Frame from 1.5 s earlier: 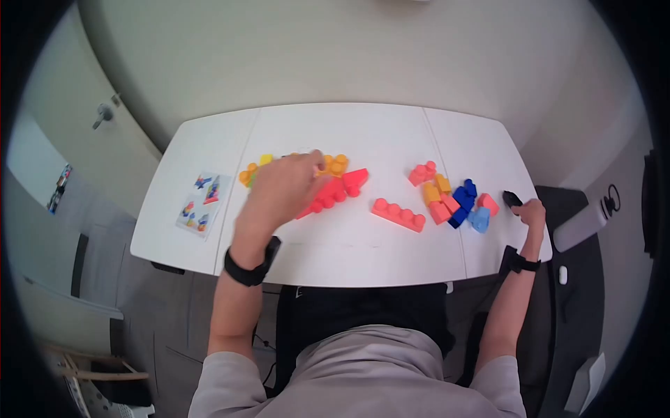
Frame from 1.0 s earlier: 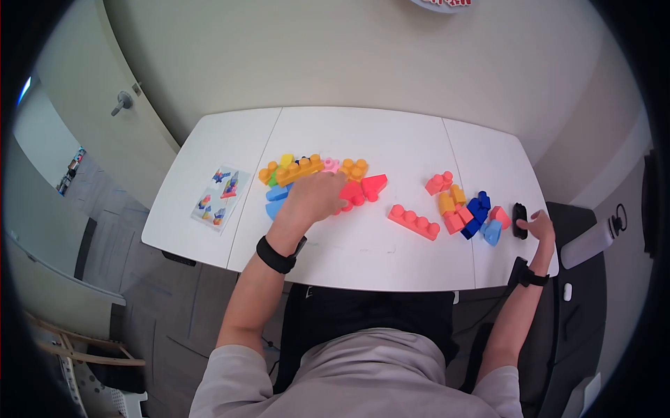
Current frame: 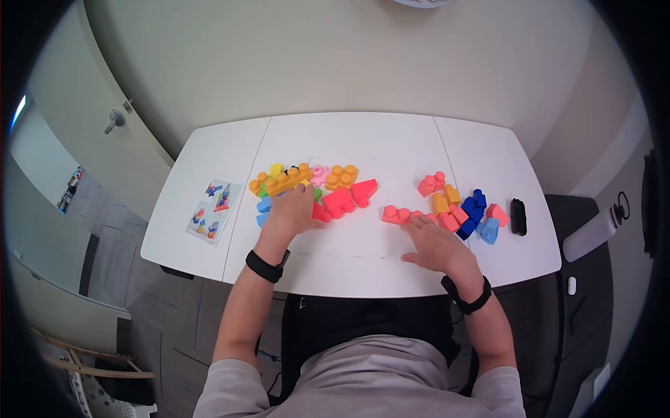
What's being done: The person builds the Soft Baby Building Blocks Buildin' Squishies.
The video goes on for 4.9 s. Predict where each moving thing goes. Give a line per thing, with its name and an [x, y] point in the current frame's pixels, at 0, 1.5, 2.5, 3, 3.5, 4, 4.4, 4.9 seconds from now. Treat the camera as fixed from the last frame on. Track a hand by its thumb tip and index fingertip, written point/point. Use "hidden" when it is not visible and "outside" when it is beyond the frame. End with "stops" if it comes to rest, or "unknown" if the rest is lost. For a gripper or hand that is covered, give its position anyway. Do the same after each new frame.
red sloped block: [319, 213] [307, 216] [335, 229] [339, 239] [340, 238] [347, 239] stops
red two-stud block: [339, 203] [331, 208] [364, 239] stops
red sloped block: [363, 191] [363, 191] [363, 191] [363, 191] [360, 191] [355, 185] [384, 208] [385, 237]
left hand: [319, 225]/[306, 196] [309, 227]/[311, 206] [332, 240]/[341, 220] [343, 241]/[355, 229] [342, 242]/[349, 215] [351, 249]/[354, 221] [347, 249]/[350, 224] [344, 244]/[354, 226]
right hand: [404, 255]/[407, 228] [339, 217]/[335, 197] [363, 244]/[369, 231] [358, 236]/[368, 230] [368, 200]/[378, 187] [366, 194]/[372, 181] [396, 199]/[407, 192] [388, 228]/[400, 227]

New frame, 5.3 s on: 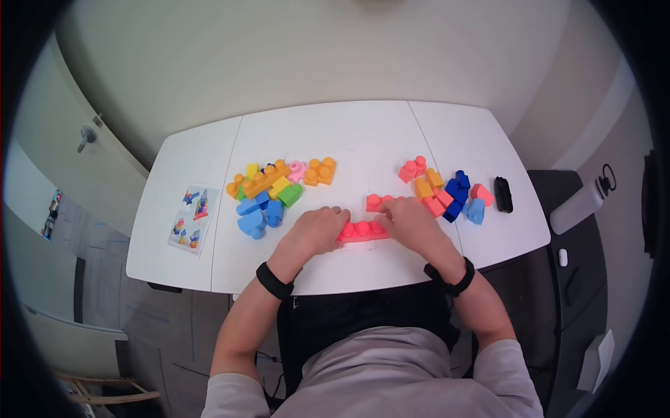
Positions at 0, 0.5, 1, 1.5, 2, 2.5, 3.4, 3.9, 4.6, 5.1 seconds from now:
red sloped block: [342, 234] [334, 233] [325, 239] [325, 239] [325, 239] [341, 240] [326, 200] stops
red two-stud block: [359, 232] [359, 232] [359, 232] [359, 232] [359, 232] [369, 236] [359, 195] stops
red sloped block: [380, 229] [382, 233] [382, 233] [382, 233] [382, 233] [397, 231] [388, 185] stops
long coral four-stud block: [384, 203] [390, 205] [374, 193] [353, 223] [355, 228] [363, 228] [358, 183] stops
long orange four-stud block: [266, 179] [266, 179] [266, 179] [266, 179] [266, 179] [266, 179] [267, 179] [267, 178] [366, 211] [361, 230]
left hand: [336, 241]/[340, 221] [331, 239]/[336, 212] [341, 213]/[336, 175] [318, 228]/[318, 214] [320, 233]/[322, 221] [336, 235]/[341, 218] [315, 174]/[308, 157] [254, 188]/[245, 179] [341, 214]/[339, 200] [338, 237]/[338, 223]
right hand: [381, 217]/[386, 211] [413, 204]/[411, 193] [400, 200]/[400, 186] [378, 226]/[372, 211] [377, 229]/[374, 218] [401, 212]/[400, 192] [428, 200]/[429, 182] [435, 197]/[434, 178] [403, 213]/[400, 195] [387, 229]/[387, 218]

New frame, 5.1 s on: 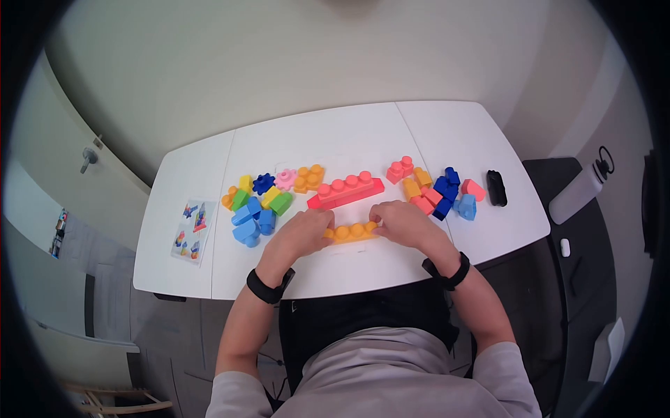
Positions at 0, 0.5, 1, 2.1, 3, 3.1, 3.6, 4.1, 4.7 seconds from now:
small orange one-stud block: [411, 188] [411, 188] [401, 192] [366, 214] stops
small orange one-stud block: [423, 178] [423, 178] [411, 187] [388, 204] [385, 205] [385, 207] [386, 211] [387, 203] [396, 208]
right hand: [375, 230]/[375, 219] [415, 189]/[425, 162] [406, 199]/[413, 170] [441, 170]/[446, 153] [395, 218]/[392, 203] [397, 221]/[396, 209] [396, 214]/[392, 200] [401, 206]/[391, 183] [406, 207]/[399, 195]

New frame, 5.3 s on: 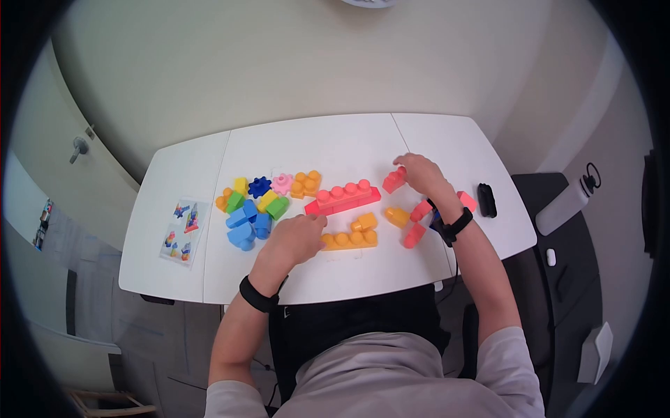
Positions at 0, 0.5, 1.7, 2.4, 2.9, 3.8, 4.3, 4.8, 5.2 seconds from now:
long orange four-stud block: [349, 240] [346, 241] [349, 243] [352, 246] [352, 246] [341, 248] [359, 249] stops
small coral one-stud block: [393, 182] [385, 211] [381, 235] stops
small coral one-stud block: [403, 172] [403, 172] [374, 197] [366, 238] stops
small coral one-stud block: [414, 236] [414, 236] [414, 236] [414, 236] [411, 237] [352, 236] stops
small coral one-stud block: [421, 211] [421, 211] [421, 211] [421, 211] [421, 211] [421, 211] [418, 211] [407, 195] [360, 222]
left hand: [320, 244]/[320, 224] [321, 240]/[323, 230] [326, 243]/[328, 232] [328, 243]/[330, 233] [328, 245]/[329, 234] [331, 244]/[334, 234] [331, 243]/[335, 232] [335, 231]/[334, 213] [355, 227]/[355, 204]
right hand: [407, 168]/[397, 159] [395, 209]/[389, 198] [385, 194]/[383, 183] [394, 224]/[392, 207] [416, 238]/[409, 230] [355, 242]/[355, 228] [415, 209]/[408, 194] [411, 205]/[411, 188] [364, 239]/[367, 202]

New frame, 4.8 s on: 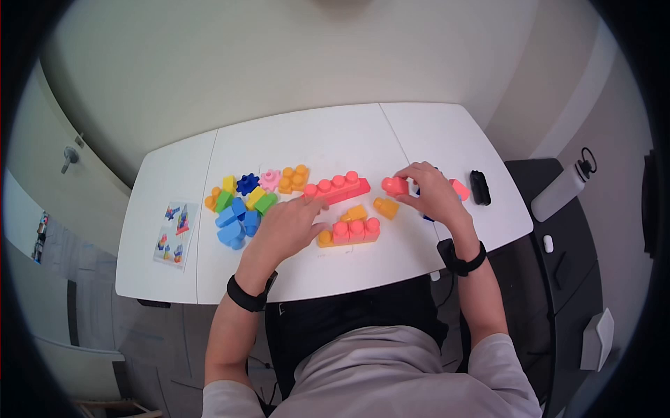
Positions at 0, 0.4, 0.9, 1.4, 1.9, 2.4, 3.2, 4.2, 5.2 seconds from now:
red sloped block: [301, 205] [301, 205] [301, 205] [304, 206] [309, 214] stops
red two-stud block: [334, 198] [334, 198] [334, 198] [333, 198] [337, 211] [339, 218] stops
red sloped block: [362, 186] [362, 186] [362, 186] [362, 187] [368, 202] [372, 213] [370, 214] hidden hidden
long coral four-stud block: [332, 185] [332, 185] [332, 185] [332, 186] [336, 198] [337, 207] [337, 206] [343, 209] [343, 209]
long orange four-stud block: [348, 242] [348, 242] [347, 244] [363, 242] [373, 179] hidden hidden hidden hidden
small coral one-stud block: [372, 229] [372, 229] [370, 229] [385, 220] [406, 174] [369, 183] [359, 189] stops
small coral one-stud block: [356, 231] [356, 231] [355, 231] [369, 225] [392, 169] [353, 184] [345, 191] [343, 192] hidden
small coral one-stud block: [340, 232] [340, 232] [340, 233] [354, 229] [376, 164] [339, 186] [329, 193] stops
small coral one-stud block: [396, 186] [347, 216] [326, 233] [339, 233] [360, 157] [324, 186] [314, 195] stops
orange two-stud block: [300, 177] [300, 177] [300, 177] [300, 177] [300, 177] [300, 177] [300, 177] [302, 166] [344, 195]
left hand: [323, 226]/[320, 207] [341, 221]/[340, 197] [319, 234]/[321, 222] [308, 196]/[301, 176] [309, 204]/[310, 190] [310, 210]/[313, 175] [316, 216]/[314, 179] [299, 174]/[301, 149] [281, 185]/[289, 157]
right hand: [401, 196]/[400, 179] [351, 232]/[352, 195] [370, 234]/[365, 218] [389, 227]/[380, 212] [400, 180]/[401, 162] [369, 190]/[363, 174] [364, 211]/[352, 179] [357, 213]/[353, 181] [358, 215]/[354, 184]

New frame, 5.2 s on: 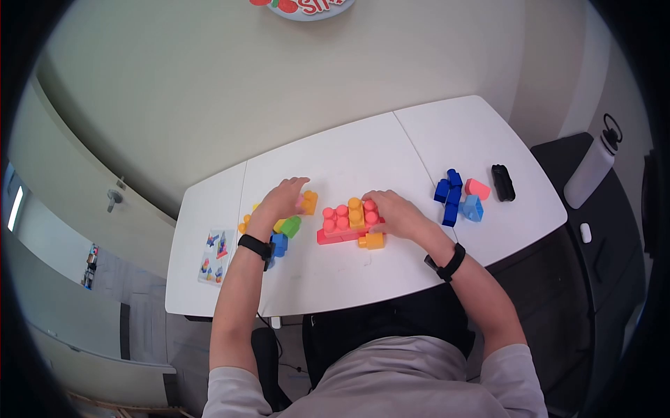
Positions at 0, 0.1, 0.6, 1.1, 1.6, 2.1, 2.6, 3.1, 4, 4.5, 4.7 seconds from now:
orange two-stud block: [309, 202] [309, 202] [331, 205] [341, 212] stops
left hand: [302, 208]/[307, 181] [299, 209]/[305, 183] [321, 215]/[321, 188] [333, 225]/[334, 199] [334, 224]/[335, 205] [345, 230]/[342, 201] [348, 231]/[342, 199] [350, 232]/[342, 200] [244, 204]/[240, 195] [245, 228]/[240, 222] [239, 228]/[235, 221]

